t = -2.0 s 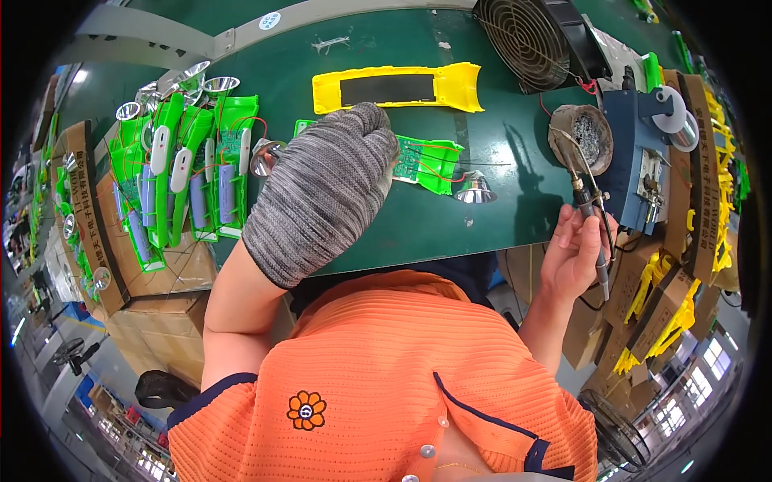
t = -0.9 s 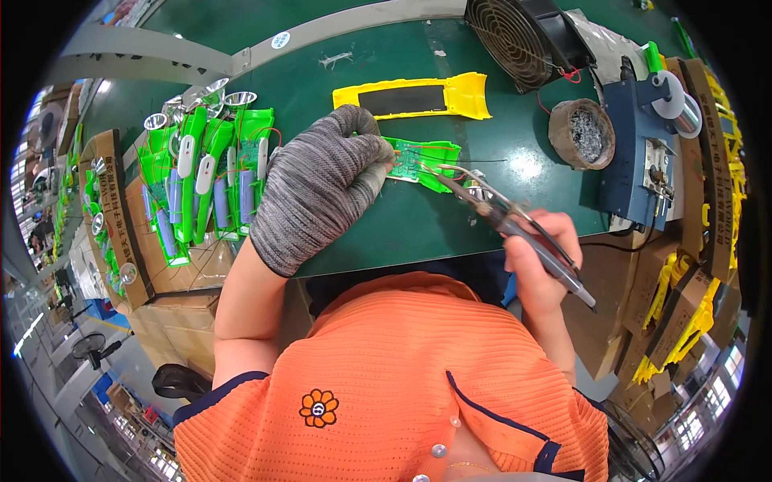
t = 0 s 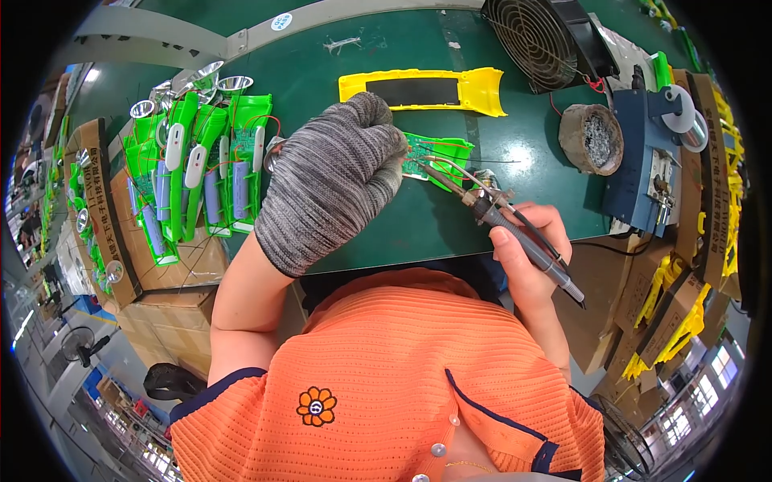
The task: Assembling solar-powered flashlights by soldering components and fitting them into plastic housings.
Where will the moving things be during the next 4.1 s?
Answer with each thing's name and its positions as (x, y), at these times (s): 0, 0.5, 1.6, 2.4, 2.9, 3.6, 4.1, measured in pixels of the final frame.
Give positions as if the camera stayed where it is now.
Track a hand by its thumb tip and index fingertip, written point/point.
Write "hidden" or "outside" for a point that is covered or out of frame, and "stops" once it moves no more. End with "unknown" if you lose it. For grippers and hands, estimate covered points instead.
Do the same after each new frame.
grey soldering iron: (501, 223) (505, 222) (585, 218) (570, 197) (546, 169) (533, 205) hidden
yellow housing with solar panel: (420, 92) (420, 92) (420, 92) (436, 88) (452, 137) (473, 160) (472, 160)
left hand: (389, 164)/(400, 147) (389, 163)/(399, 148) (392, 162)/(397, 150) (420, 131)/(441, 115) (390, 122)/(397, 110) (424, 142)/(427, 133) (422, 141)/(425, 134)
right hand: (489, 232)/(508, 221) (497, 235)/(514, 222) (589, 222)/(594, 211) (554, 195)/(570, 183) (541, 169)/(550, 164) (527, 205)/(538, 198) unknown

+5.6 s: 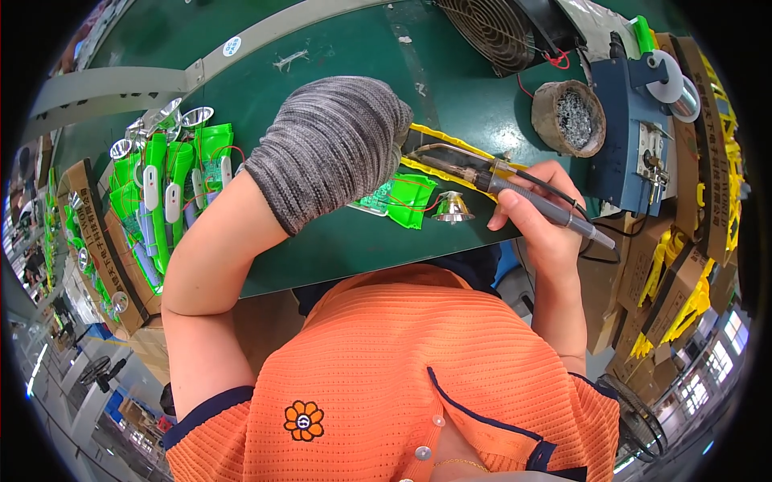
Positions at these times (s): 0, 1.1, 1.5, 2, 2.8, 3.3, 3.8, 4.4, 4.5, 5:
grey soldering iron: hidden (510, 191) (612, 219) (578, 205) (529, 206) (527, 201) (525, 201) (594, 228) (591, 223) (515, 199)

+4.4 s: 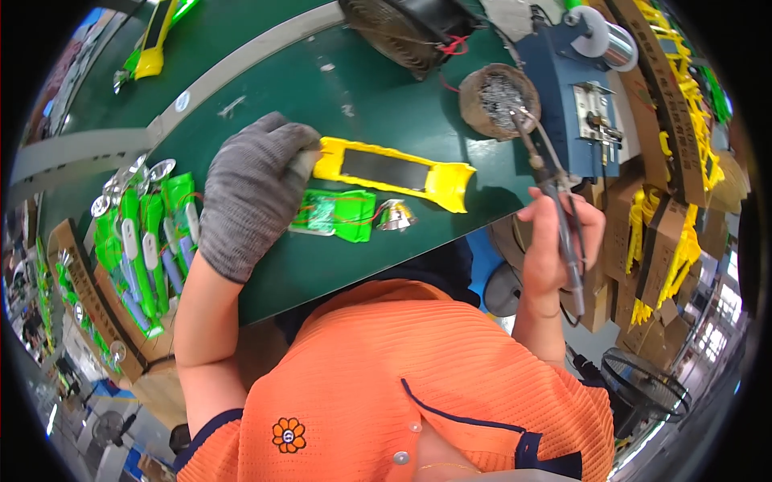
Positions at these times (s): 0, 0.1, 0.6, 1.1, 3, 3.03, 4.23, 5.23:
grey soldering iron: (552, 202) (544, 198) (461, 192) (453, 194) (451, 191) (451, 190) (485, 190) (483, 172)
left hand: (309, 152)/(312, 141) (318, 151)/(320, 139) (333, 162)/(333, 151) (336, 162)/(334, 154) (337, 165)/(333, 156) (337, 165)/(333, 156) (289, 159)/(295, 148) (280, 176)/(288, 151)
right hand: (533, 201)/(559, 197) (531, 209)/(553, 200) (455, 197)/(464, 185) (450, 200)/(463, 187) (453, 198)/(464, 183) (454, 197)/(464, 183) (469, 195)/(469, 169) (478, 178)/(485, 161)

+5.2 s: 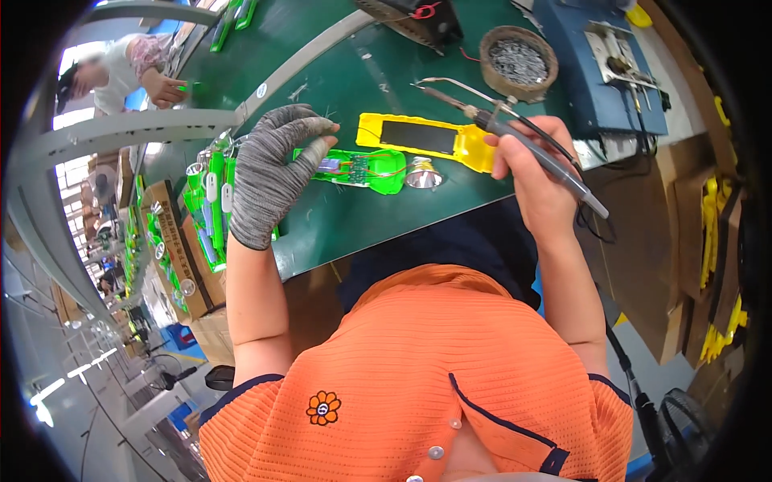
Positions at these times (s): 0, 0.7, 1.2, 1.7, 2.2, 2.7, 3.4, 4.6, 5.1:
grey soldering iron: (509, 137) (513, 144) (551, 173) (539, 173) (532, 172) (529, 170) (530, 170) (547, 152) (512, 117)
yellow housing with solar panel: (427, 139) (410, 130) (414, 139) (426, 143) (428, 144) (434, 145) (436, 145) (426, 143) (388, 122)
left hand: (328, 143)/(334, 123) (384, 169)/(386, 155) (416, 159)/(420, 146) (430, 154)/(423, 147) (430, 154)/(422, 150) (431, 155)/(422, 151) (429, 156)/(418, 153) (433, 149)/(417, 147) (390, 144)/(383, 135)
right hand: (502, 142)/(512, 127) (517, 158)/(529, 132) (560, 184)/(575, 165) (524, 178)/(545, 167) (517, 177)/(538, 166) (516, 176)/(538, 164) (516, 176)/(537, 165) (568, 159)/(552, 163) (526, 127)/(527, 118)

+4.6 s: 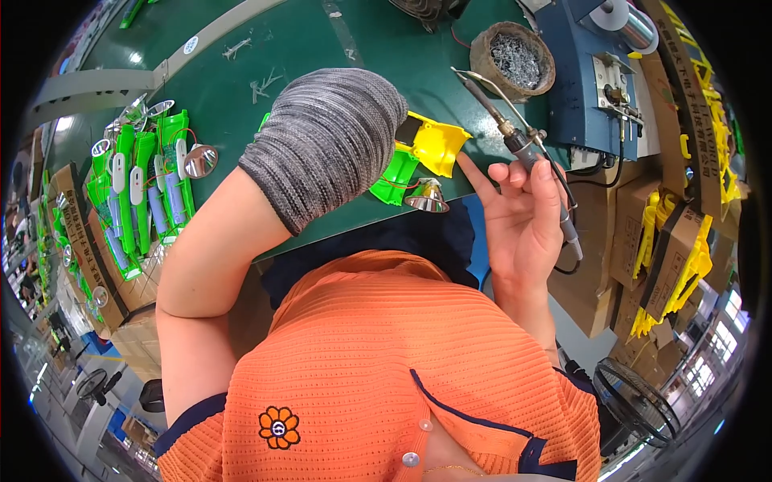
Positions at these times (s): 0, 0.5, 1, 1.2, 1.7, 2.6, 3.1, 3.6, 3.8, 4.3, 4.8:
grey soldering iron: (526, 154) (498, 114) (507, 172) (495, 182) (466, 194) (460, 196) (462, 195) stops
yellow housing with solar panel: (401, 127) (360, 96) (329, 102) stops
green housing with circuit board and reflector: (384, 176) (384, 176) (384, 176) (317, 161) stops
left hand: (398, 133)/(375, 126) (347, 121)/(338, 110) (254, 178)/(230, 159) (262, 167)/(255, 145) (312, 167)/(317, 152) (311, 168)/(321, 149) (312, 174)/(322, 152) stops
right hand: (547, 165)/(531, 167) (512, 126)/(514, 117) (494, 171)/(510, 155) (489, 187)/(508, 174) (468, 205)/(485, 188) (452, 201)/(466, 188) (453, 199)/(466, 186) (454, 190)/(466, 181) (461, 192)/(471, 182) (457, 191)/(468, 182) (454, 190)/(465, 182)

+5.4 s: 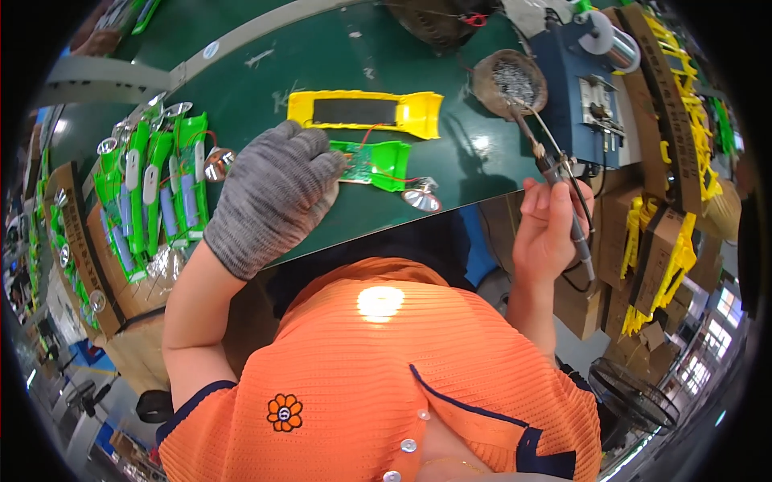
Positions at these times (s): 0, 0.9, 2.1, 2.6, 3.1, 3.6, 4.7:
grey soldering iron: (555, 183) (526, 84) stops
yellow housing with solar panel: (362, 112) (358, 158) outside stops
green housing with circuit board and reflector: (347, 161) (350, 188) (203, 3) stops
pair of green flashlight housings with batteries: hidden outside outside outside outside (63, 194) (68, 269)
left hand: (330, 181)/(335, 165) (326, 201)/(359, 138) outside outside unknown
right hand: (558, 188)/(563, 180) (560, 129)/(540, 102) (547, 124)/(537, 119) (547, 133)/(532, 136) (548, 116)/(536, 118) (565, 100)/(544, 106) (511, 114)/(493, 114)

